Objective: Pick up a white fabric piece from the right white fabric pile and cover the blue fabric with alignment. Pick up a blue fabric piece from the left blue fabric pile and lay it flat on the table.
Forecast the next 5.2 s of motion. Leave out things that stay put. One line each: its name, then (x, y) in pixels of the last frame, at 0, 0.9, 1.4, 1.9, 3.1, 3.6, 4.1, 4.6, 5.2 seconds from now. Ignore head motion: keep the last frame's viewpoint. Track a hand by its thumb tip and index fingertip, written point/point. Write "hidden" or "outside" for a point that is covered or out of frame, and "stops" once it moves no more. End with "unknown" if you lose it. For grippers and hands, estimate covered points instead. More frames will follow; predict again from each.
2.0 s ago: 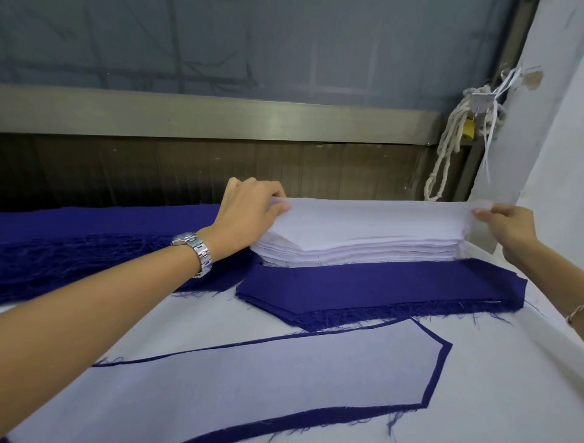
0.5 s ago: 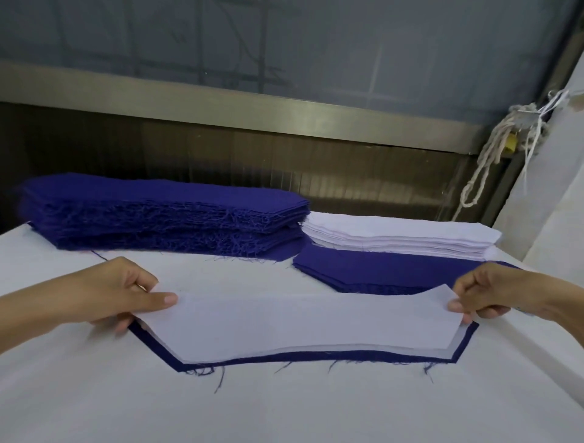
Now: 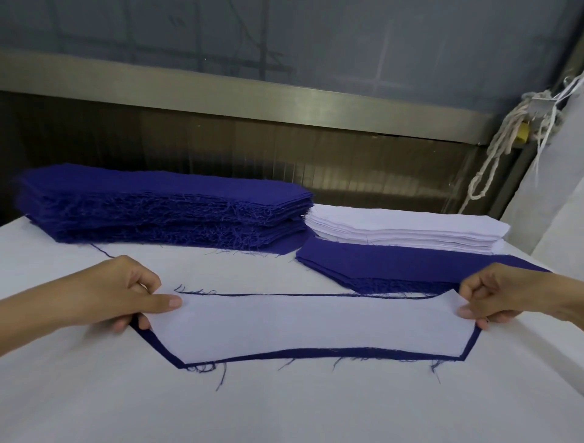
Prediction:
blue fabric piece: (169, 184) (169, 184) (169, 184) (169, 184) (177, 186) (178, 187) (176, 183) (181, 181) (178, 177)
left hand: (179, 307)/(139, 307) (163, 287)/(112, 307) (164, 183)/(163, 182) (210, 184)/(203, 182) (218, 187)/(219, 173) (218, 186)/(230, 161) (208, 183)/(212, 151) (131, 169)/(134, 166) (64, 165)/(74, 161)
right hand: (458, 317)/(476, 316) (463, 316)/(474, 306) (368, 215)/(365, 222) (285, 183)/(289, 190) (287, 175)/(284, 167) (285, 174)/(289, 174) (290, 174)/(288, 173) (293, 183)/(289, 181) (297, 184)/(293, 183)

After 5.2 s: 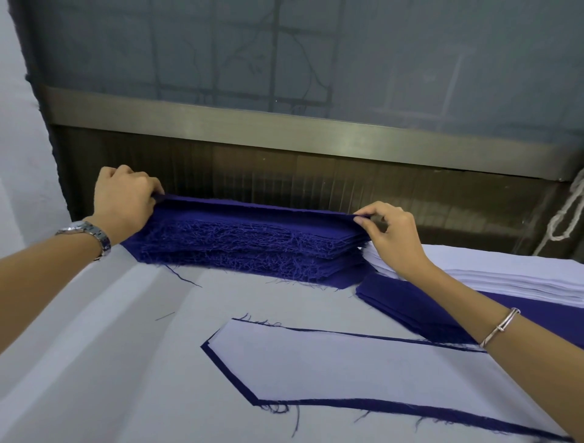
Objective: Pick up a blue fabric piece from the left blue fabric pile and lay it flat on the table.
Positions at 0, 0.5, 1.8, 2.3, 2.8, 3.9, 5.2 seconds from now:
blue fabric piece: (242, 206) (272, 189) (381, 370) (382, 371) (382, 372) (393, 377) (452, 292)
left hand: (151, 193)/(158, 189) (159, 147)/(148, 147) (243, 324)/(238, 338) (243, 329)/(205, 345) (240, 332)/(214, 322) (263, 326)/(237, 306) (339, 270)/(332, 280)
right hand: (359, 218)/(355, 217) (404, 199)/(403, 193) (544, 368)/(564, 371) (534, 354)/(523, 358) (546, 370)/(553, 367) (552, 381)/(524, 357) outside

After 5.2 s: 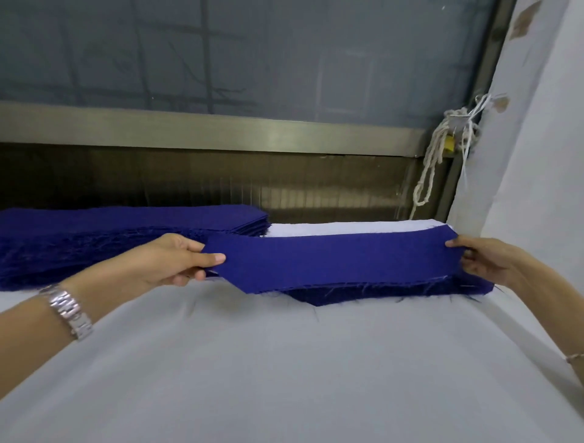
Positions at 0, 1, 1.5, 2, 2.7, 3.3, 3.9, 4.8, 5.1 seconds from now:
blue fabric piece: (333, 260) (368, 270) stops
blue fabric piece: (128, 219) (128, 219) (128, 219) (128, 219) (128, 219) (128, 219) (134, 221) (137, 213) (138, 212)
left hand: (227, 258)/(224, 269) (276, 267)/(270, 277) (275, 267)/(268, 277) (270, 247)/(244, 260) (143, 207)/(141, 204) (116, 211)/(111, 206) (122, 214)/(126, 204) (121, 216)/(128, 186) (101, 210)/(98, 198)
right hand: (443, 246)/(446, 245) (468, 259)/(474, 264) (469, 258)/(478, 251) (473, 262)/(476, 243) (272, 213)/(271, 210) (236, 206)/(240, 203) (242, 202)/(244, 191) (246, 192)/(247, 193) (248, 194)/(248, 192)

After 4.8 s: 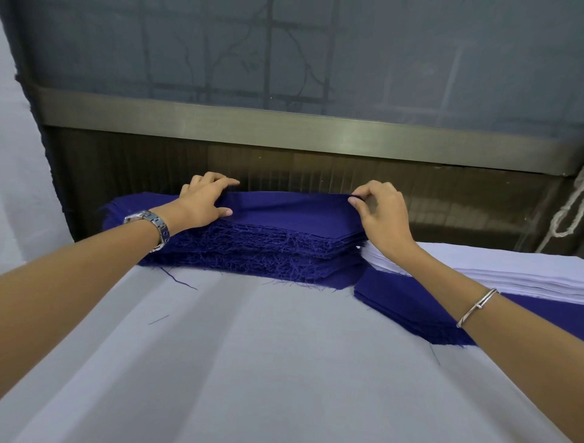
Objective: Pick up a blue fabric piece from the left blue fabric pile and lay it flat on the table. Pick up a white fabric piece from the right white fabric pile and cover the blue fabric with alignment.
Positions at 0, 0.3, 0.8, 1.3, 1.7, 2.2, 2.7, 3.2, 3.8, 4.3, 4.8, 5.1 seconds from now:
blue fabric piece: (242, 208) (244, 208) (260, 190) (337, 270) (362, 355) (371, 373) (371, 373) (369, 373) (371, 389) stops
white fabric piece: (485, 258) (485, 258) (485, 258) (485, 258) (485, 258) (485, 258) (485, 258) (485, 258) (485, 258) (485, 258) (508, 256) (505, 255)
left hand: (229, 210)/(236, 182) (215, 203)/(212, 191) (154, 160)/(152, 155) (212, 238)/(213, 235) (232, 307)/(230, 315) (236, 330)/(195, 326) (235, 333)/(204, 309) (241, 317)/(210, 295) (385, 240)/(403, 233) (383, 236)/(385, 245) (402, 246)/(391, 243) (398, 247)/(392, 234)
right hand: (352, 200)/(353, 201) (356, 202)/(355, 200) (394, 181)/(387, 179) (498, 268)/(501, 279) (535, 355)/(553, 355) (543, 373)/(571, 373) (548, 379)/(573, 378) (554, 376)/outside outside outside outside outside

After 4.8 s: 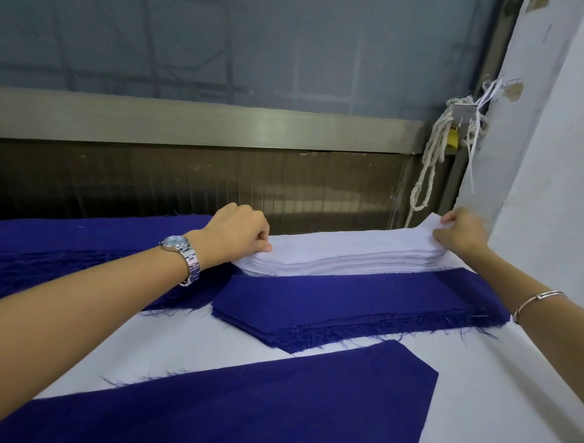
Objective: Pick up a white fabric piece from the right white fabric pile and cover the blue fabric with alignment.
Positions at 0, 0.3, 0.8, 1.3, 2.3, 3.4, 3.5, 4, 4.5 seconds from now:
white fabric piece: (349, 244) (349, 242) (351, 238) (349, 218) (202, 393) (226, 409) (225, 408) (223, 407) (223, 417)
left hand: (274, 242)/(265, 240) (272, 244)/(267, 230) (273, 243)/(273, 225) (260, 202)/(252, 206) outside outside outside outside (103, 272)/(102, 263)
right hand: (439, 234)/(441, 224) (438, 228)/(441, 222) (439, 229)/(446, 228) (450, 209)/(451, 211) (393, 337)/(420, 339) (400, 362)/(415, 350) (400, 362)/(412, 351) (405, 360)/(425, 352) (408, 265)/(418, 280)

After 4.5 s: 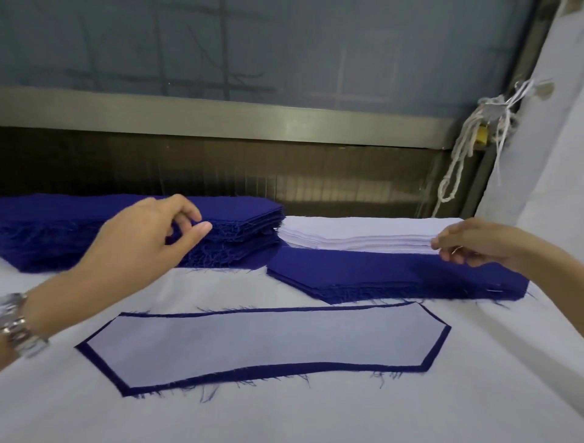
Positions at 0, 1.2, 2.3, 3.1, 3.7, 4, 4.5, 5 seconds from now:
white fabric piece: (374, 227) (374, 227) (382, 217) (303, 244) (265, 330) (268, 337) stops
left hand: (210, 226)/(203, 223) (309, 217)/(304, 216) (312, 201)/(307, 198) (194, 223)/(189, 236) (124, 307)/(132, 322) (134, 323)/(121, 341) (139, 324)/(97, 345) (132, 326)/(88, 339)
right hand: (432, 244)/(440, 257) (465, 220)/(465, 226) (475, 216)/(477, 215) (431, 234)/(432, 238) (419, 308)/(425, 306) (417, 313)/(419, 312) (417, 316)/(421, 315) (420, 322)/(429, 316)

